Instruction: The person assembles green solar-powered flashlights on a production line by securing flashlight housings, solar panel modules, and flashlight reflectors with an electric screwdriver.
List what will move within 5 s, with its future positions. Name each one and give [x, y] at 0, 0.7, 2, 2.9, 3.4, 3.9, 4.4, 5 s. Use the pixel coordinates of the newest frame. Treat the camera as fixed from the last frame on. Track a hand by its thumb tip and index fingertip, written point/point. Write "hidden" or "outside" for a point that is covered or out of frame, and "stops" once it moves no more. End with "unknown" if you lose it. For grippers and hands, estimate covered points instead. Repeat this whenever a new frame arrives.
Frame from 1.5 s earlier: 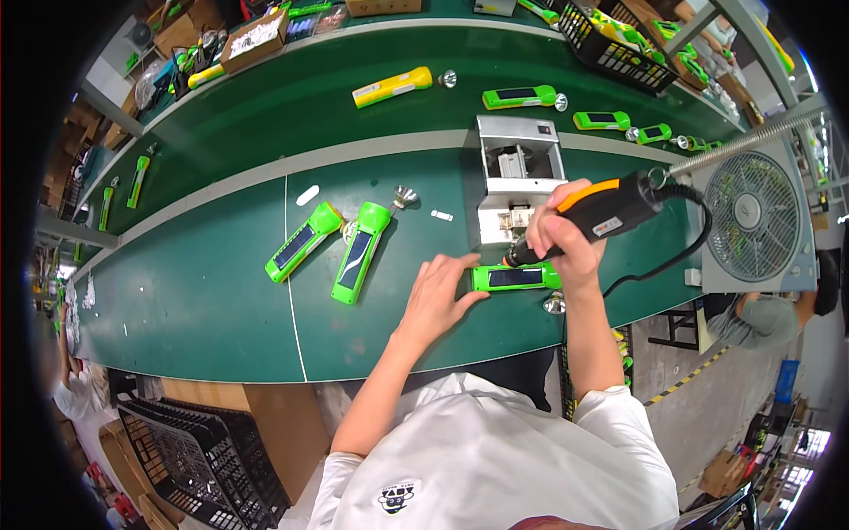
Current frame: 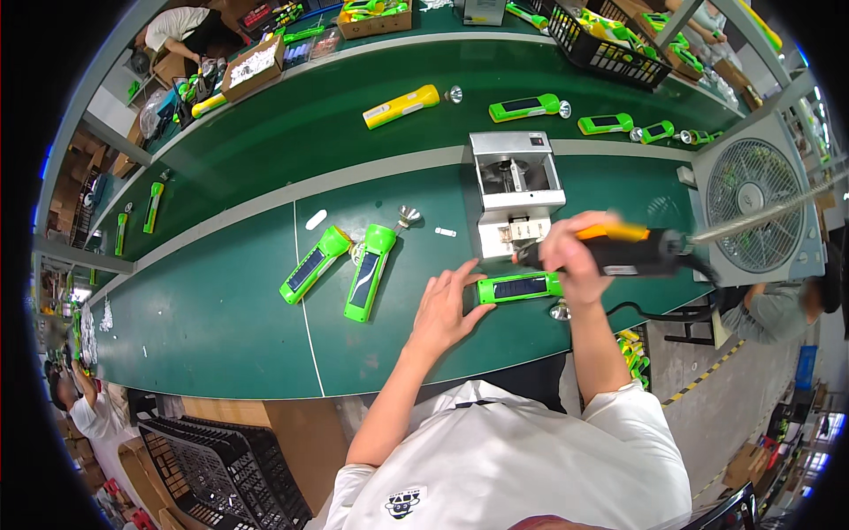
black and orange electric screwdriver: [613, 252] [581, 180] [534, 277] [615, 238] [579, 169] [587, 223] [583, 226] [566, 231]
green solar flashlight: [519, 288] [526, 286] [503, 290] stops
left hand: [490, 307]/[475, 259] [489, 307]/[485, 277] [487, 304]/[488, 276] [482, 308]/[478, 279] [496, 300]/[497, 276] stops
right hand: [562, 244]/[574, 219] [538, 188]/[541, 181] [485, 287]/[495, 273] [579, 230]/[589, 209] [542, 181]/[543, 171] [544, 230]/[547, 215] [540, 233]/[544, 218] [520, 248]/[527, 238]

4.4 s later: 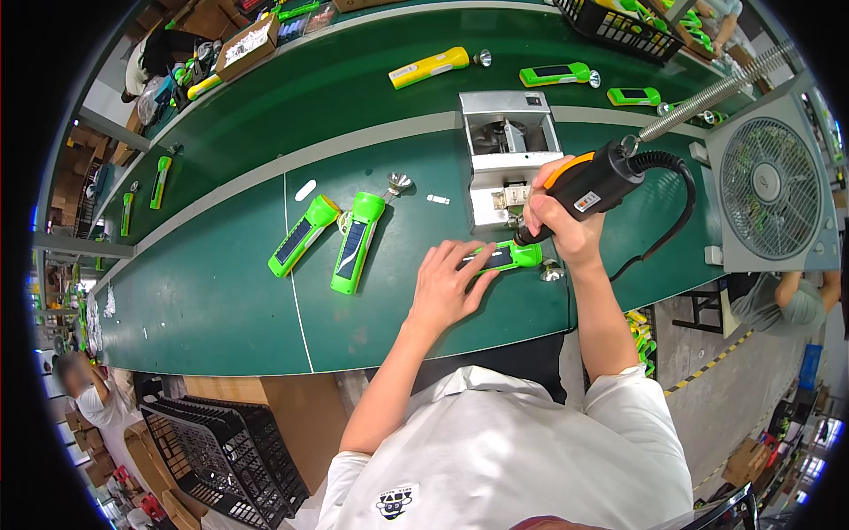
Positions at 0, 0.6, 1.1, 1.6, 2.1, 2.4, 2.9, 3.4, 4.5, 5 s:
black and orange electric screwdriver: [584, 189] [565, 195] [588, 209] [620, 199] [602, 166] [603, 208] [588, 224] [558, 230] [650, 268] [648, 252]
green solar flashlight: [500, 258] [502, 257] [498, 259] [501, 257] [502, 260] [501, 259] [500, 256] [503, 259] [379, 89] [388, 89]
green solar flashlight: [159, 183] [159, 183] [159, 183] [159, 183] [159, 183] [159, 183] [159, 183] [159, 183] [159, 183] [175, 154]
right hand: [535, 196]/[540, 180] [515, 214]/[522, 202] [535, 221]/[539, 199] [565, 190]/[577, 169] [555, 177]/[554, 158] [550, 220]/[556, 198] [534, 238]/[541, 219] [515, 247]/[522, 230] [624, 261]/[632, 246] [671, 288]/[671, 286]

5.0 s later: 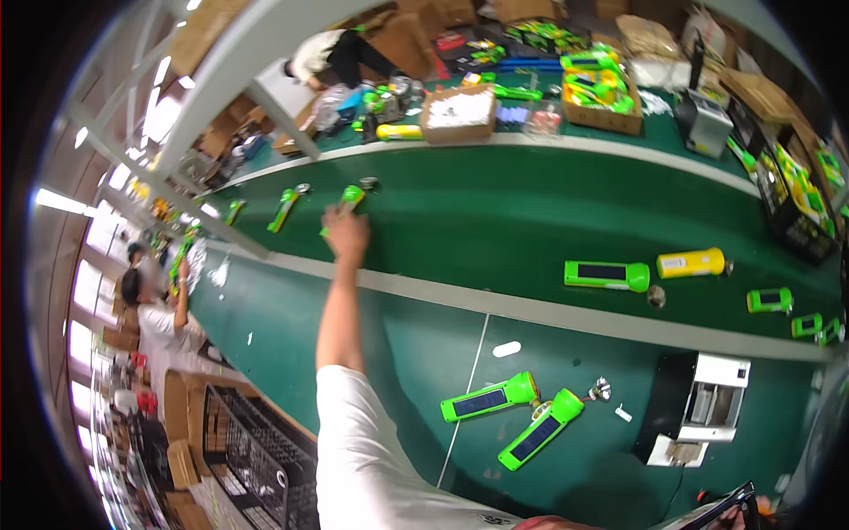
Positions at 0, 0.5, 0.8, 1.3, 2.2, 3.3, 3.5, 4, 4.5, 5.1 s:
black and orange electric screwdriver: [740, 501] [748, 504] [754, 481] [741, 467] [716, 480] [705, 478] [701, 477] [677, 483] [733, 513] [743, 475]
green solar flashlight: [344, 209] [377, 235] [530, 459] [633, 483] [656, 472] [652, 471] [652, 471] [651, 470] [657, 470] [660, 469]
left hand: [361, 216]/[344, 201] [351, 263]/[346, 237] [488, 473]/[492, 444] [588, 479]/[611, 460] [623, 478]/[632, 450] unknown
right hand: [741, 506]/[741, 504] [742, 504]/[757, 487] [740, 474]/[753, 456] [711, 455]/[722, 445] [686, 473]/[701, 456] [675, 467]/[689, 453] [670, 468]/[684, 454] [640, 472]/[651, 465] [724, 503]/[739, 488] [715, 456]/[734, 445]

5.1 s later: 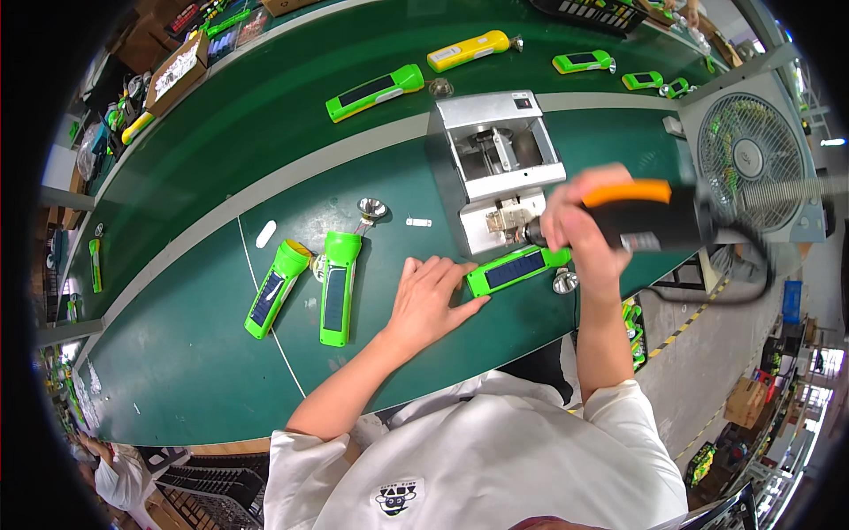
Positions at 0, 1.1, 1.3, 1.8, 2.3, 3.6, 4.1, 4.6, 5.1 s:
black and orange electric screwdriver: [626, 220] [572, 285] [566, 299] [545, 314] [651, 274] [621, 234] [600, 250] [648, 262] [626, 214]
green solar flashlight: [517, 269] [514, 266] [516, 265] [517, 265] [508, 275] [501, 278] stops
left hand: [482, 300]/[474, 270] [478, 303]/[475, 267] [478, 303]/[475, 268] [477, 304]/[472, 270] [470, 305]/[463, 273] [477, 305]/[500, 279] stops
right hand: [561, 211]/[579, 185] [515, 289]/[528, 262] [508, 302]/[518, 283] [483, 310]/[497, 302] [627, 268]/[642, 241] [571, 233]/[578, 214] [537, 258]/[547, 245] [598, 261]/[609, 225] [557, 214]/[573, 184]

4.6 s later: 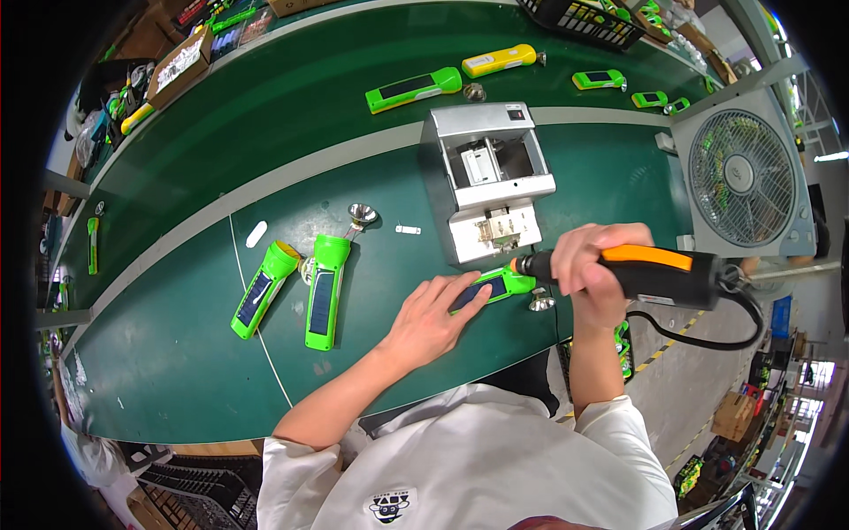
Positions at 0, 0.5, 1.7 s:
black and orange electric screwdriver: [634, 274] [613, 226] [614, 276]
right hand: [584, 273]/[596, 238] [545, 225]/[562, 197] [566, 280]/[576, 256]

